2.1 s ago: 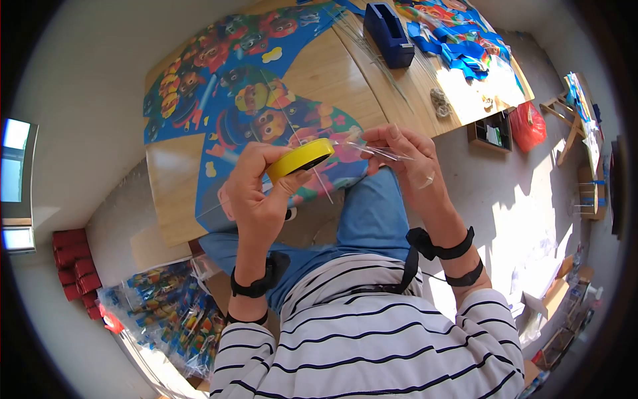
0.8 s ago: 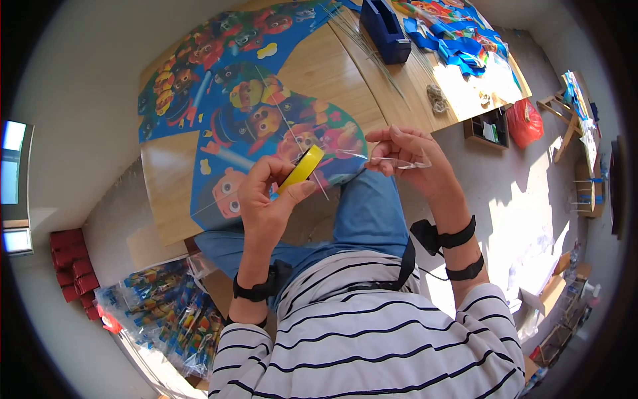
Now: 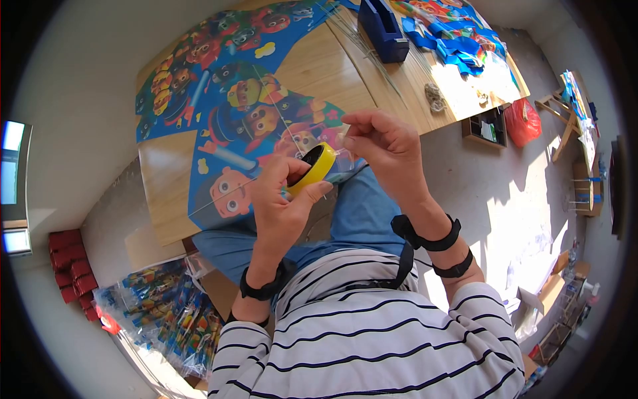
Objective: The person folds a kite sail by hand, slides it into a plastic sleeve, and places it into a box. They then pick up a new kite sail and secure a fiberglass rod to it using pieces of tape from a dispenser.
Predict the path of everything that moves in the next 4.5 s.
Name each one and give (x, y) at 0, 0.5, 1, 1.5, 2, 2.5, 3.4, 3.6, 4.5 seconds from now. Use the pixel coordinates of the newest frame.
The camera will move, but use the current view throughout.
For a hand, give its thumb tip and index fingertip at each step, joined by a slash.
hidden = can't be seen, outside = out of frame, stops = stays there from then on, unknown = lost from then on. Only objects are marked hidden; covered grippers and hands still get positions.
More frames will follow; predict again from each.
yellow tape roll with black core: (312, 168) (295, 169) (295, 171) (303, 167) (302, 166) (307, 166) (314, 121) (333, 109) (440, 100)
left hand: (325, 184)/(308, 176) (311, 186)/(293, 178) (310, 187)/(292, 181) (319, 183)/(301, 176) (319, 180)/(301, 175) (324, 179)/(306, 175) (338, 152)/(329, 149) (353, 143)/(347, 135) (396, 52)/(394, 36)
right hand: (346, 143)/(344, 125) (353, 138)/(340, 123) (335, 157)/(325, 142) (334, 138)/(330, 133) (340, 145)/(333, 137) (340, 150)/(338, 146) (362, 120)/(363, 109) (354, 115)/(355, 116) (447, 105)/(449, 106)

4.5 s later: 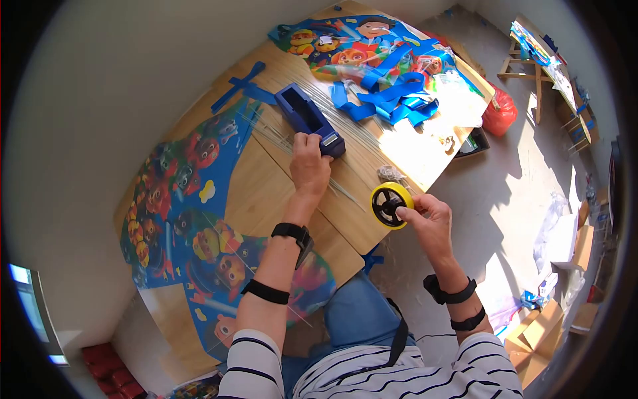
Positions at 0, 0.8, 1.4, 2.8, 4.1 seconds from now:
yellow tape roll with black core: (392, 205) (347, 137) (358, 128) (336, 146) (334, 140)
dark blue tape dispenser: (310, 121) (340, 161) stops
left hand: (329, 154)/(319, 137) (335, 208)/(330, 192) (262, 201)/(259, 192) (327, 146)/(325, 124) (337, 140)/(324, 118)
right hand: (400, 211)/(404, 207) (353, 137)/(366, 139) (363, 132)/(375, 134) (365, 139)/(369, 144) (361, 154)/(359, 151)

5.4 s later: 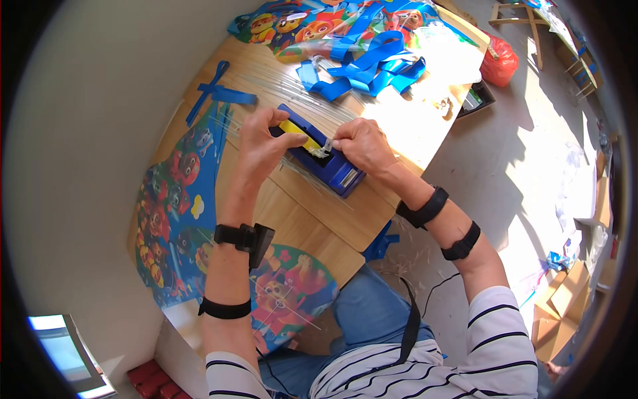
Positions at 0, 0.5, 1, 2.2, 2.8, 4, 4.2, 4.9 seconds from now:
yellow tape roll with black core: (301, 138) (304, 140) (306, 140) (304, 139) (286, 121) stops
dark blue tape dispenser: (319, 152) (319, 152) (319, 152) (311, 154) (294, 135) stops
thin fiberglass rod: (262, 288) (262, 288) (262, 288) (262, 288) (262, 288) (237, 296) (238, 298) (242, 299)
left hand: (302, 136)/(288, 118) (300, 135)/(288, 123) (294, 131)/(285, 120) (220, 285)/(213, 283) (243, 285)/(238, 283) (236, 301)/(240, 293) (236, 303)/(239, 297) (242, 299)/(244, 300)
right hand: (336, 144)/(333, 141) (336, 142)/(336, 140) (336, 142)/(335, 140) (348, 192)/(350, 158) (333, 165)/(342, 145) (305, 325)/(308, 321) (312, 327)/(316, 326) (322, 327)/(327, 325)

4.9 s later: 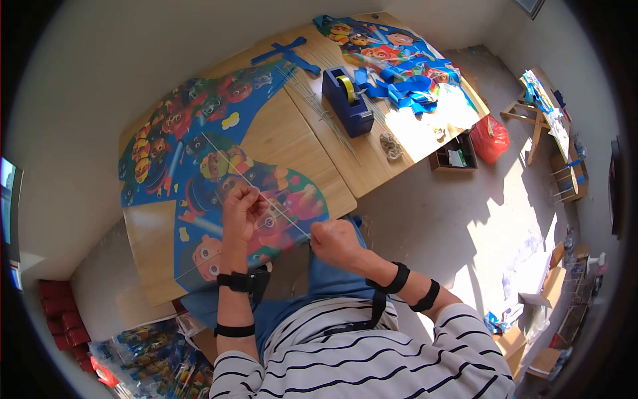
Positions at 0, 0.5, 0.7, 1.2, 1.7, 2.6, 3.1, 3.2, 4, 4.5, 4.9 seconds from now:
thin fiberglass rod: (254, 189) (259, 188) (253, 194) (258, 196) (263, 191) (320, 121) (340, 102) (340, 102) (339, 96) (339, 92) (339, 90)
left hand: (253, 189)/(254, 192) (259, 186)/(260, 188) (246, 187)/(248, 190) (253, 188)/(255, 191) (258, 184)/(260, 186) (320, 106)/(321, 108) (339, 91)/(339, 93) stops
right hand: (314, 239)/(318, 239) (312, 241)/(319, 238) (344, 154)/(351, 150) (354, 94)/(363, 98) (358, 95)/(360, 96) (360, 94)/(355, 91) (367, 100)/(363, 97) (372, 103)/(368, 100) (389, 138)/(390, 137) (386, 167)/(384, 170) (395, 177)/(386, 174)

